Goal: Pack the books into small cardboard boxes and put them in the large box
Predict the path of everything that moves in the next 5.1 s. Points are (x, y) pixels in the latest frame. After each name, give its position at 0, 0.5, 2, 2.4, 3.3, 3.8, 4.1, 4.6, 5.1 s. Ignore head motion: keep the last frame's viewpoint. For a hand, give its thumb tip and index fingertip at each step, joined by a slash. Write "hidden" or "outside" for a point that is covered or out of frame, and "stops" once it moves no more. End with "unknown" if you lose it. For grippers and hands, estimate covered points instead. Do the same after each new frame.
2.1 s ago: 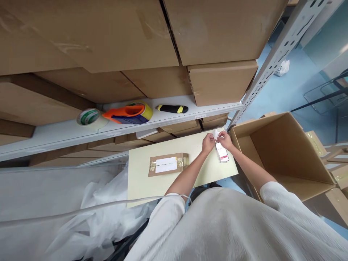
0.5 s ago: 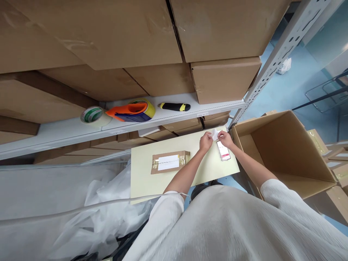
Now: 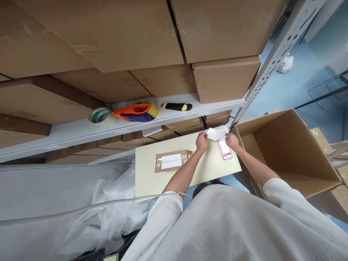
small taped cardboard box: (173, 161) (173, 161) (173, 161) (173, 161) (174, 163) (173, 163) (175, 162) (179, 166) (198, 165)
white adhesive label: (214, 134) (208, 133) (169, 162) (167, 163) (173, 163) (171, 163) (174, 162) (178, 167) (197, 166)
left hand: (204, 138)/(208, 137) (197, 137)/(200, 136) (158, 160)/(159, 159) (157, 164)/(156, 154) (162, 164)/(165, 154) (163, 170)/(169, 164) (167, 172)/(170, 161) (169, 178)/(175, 160) (183, 175)/(195, 161)
right hand: (227, 137)/(225, 136) (226, 140)/(227, 139) (177, 163)/(182, 161) (175, 164)/(178, 163) (182, 164)/(182, 159) (174, 173)/(176, 161) (178, 173)/(182, 157) (184, 176)/(182, 160) (204, 180)/(204, 165)

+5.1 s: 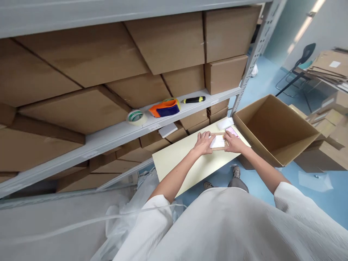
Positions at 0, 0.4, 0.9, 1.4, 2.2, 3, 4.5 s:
small taped cardboard box: (217, 141) (255, 125) (266, 123) (259, 137) (243, 151) (242, 149) hidden
white adhesive label: (218, 141) (256, 124) (268, 122) (261, 136) (244, 151) (243, 148) hidden
left hand: (210, 151)/(216, 136) (247, 129)/(255, 118) (258, 124)/(264, 120) (253, 135)/(258, 134) (240, 150)/(243, 149) (242, 147)/(243, 147) (255, 123)/(257, 120)
right hand: (226, 151)/(223, 140) (260, 135)/(261, 124) (271, 131)/(274, 125) (261, 142)/(264, 139) (244, 156)/(246, 153) (244, 156)/(244, 156) (260, 123)/(256, 122)

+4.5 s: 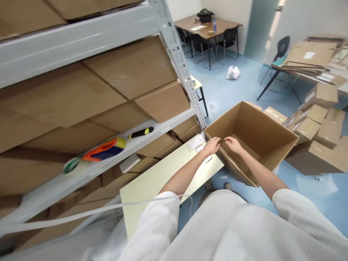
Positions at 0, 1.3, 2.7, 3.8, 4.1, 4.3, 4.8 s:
small pink book: hidden outside hidden (120, 212) (132, 206) (135, 205) (136, 199)
left hand: (218, 144)/(222, 140) outside outside (126, 218)/(131, 210) (136, 217)/(141, 207) (138, 217)/(143, 206) (144, 213)/(147, 201)
right hand: (227, 142)/(223, 140) outside outside (137, 208)/(135, 208) (149, 204)/(148, 204) (151, 202)/(149, 201) (147, 197)/(149, 191)

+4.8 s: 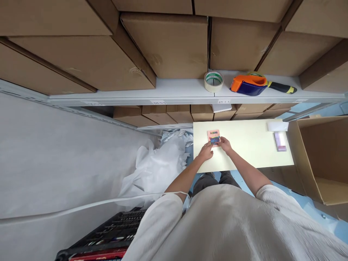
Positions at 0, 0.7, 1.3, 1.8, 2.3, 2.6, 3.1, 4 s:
small pink book: (214, 138) (210, 139) (210, 141) (218, 140) (209, 139) (209, 140) (204, 134) (199, 129)
left hand: (211, 152)/(215, 144) (208, 141)/(208, 137) (205, 147)/(206, 142) (215, 147)/(216, 141) (204, 144)/(206, 140) (204, 150)/(208, 144) (204, 153)/(205, 143) (206, 147)/(208, 140)
right hand: (218, 142)/(218, 137) (214, 140)/(213, 139) (216, 145)/(214, 142) (220, 142)/(220, 139) (214, 145)/(212, 143) (214, 147)/(212, 145) (210, 146)/(206, 141) (233, 137)/(231, 132)

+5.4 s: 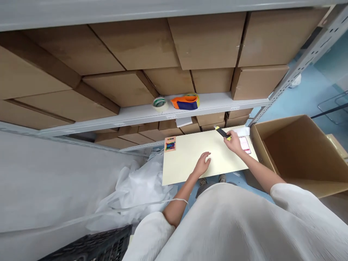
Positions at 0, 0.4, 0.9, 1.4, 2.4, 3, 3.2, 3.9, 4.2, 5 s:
black and yellow utility knife: (223, 133) (232, 148) (233, 148) (233, 151) (233, 151) (233, 151) (233, 151) (233, 151) (233, 151) hidden
orange and blue tape dispenser: (185, 102) (185, 102) (185, 102) (185, 102) (203, 117) (222, 150) (223, 150) (226, 148) stops
left hand: (209, 159)/(212, 154) (209, 163)/(211, 157) (207, 167)/(209, 161) (200, 161)/(203, 156) (194, 163)/(198, 159) (201, 166)/(205, 163) (202, 167)/(206, 164) (198, 164)/(200, 159) (180, 186)/(181, 179) outside
right hand: (226, 138)/(226, 134) (234, 152)/(233, 151) (233, 153)/(233, 151) (211, 128)/(210, 123) (203, 127)/(205, 123) (221, 155)/(223, 153) (222, 156)/(222, 152) (213, 150)/(213, 148) (192, 164)/(191, 162) outside

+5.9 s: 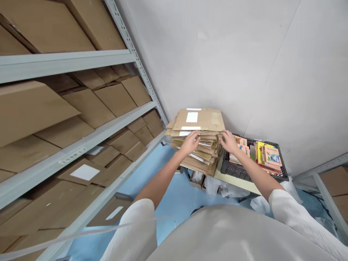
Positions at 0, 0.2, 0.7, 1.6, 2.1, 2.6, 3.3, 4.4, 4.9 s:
flattened cardboard box with white labels: (199, 120) (198, 119) (197, 120) (198, 124) (200, 125) (215, 126) (320, 203) outside outside
left hand: (199, 137)/(203, 132) (194, 131)/(196, 127) (186, 124)/(184, 119) (185, 129)/(184, 126) (188, 130)/(187, 126) (202, 130)/(202, 126) (297, 196)/(297, 190) outside outside
right hand: (220, 139)/(218, 134) (215, 134)/(214, 129) (209, 130)/(211, 125) (213, 131)/(215, 129) (215, 133)/(216, 130) (232, 137)/(233, 132) outside outside outside

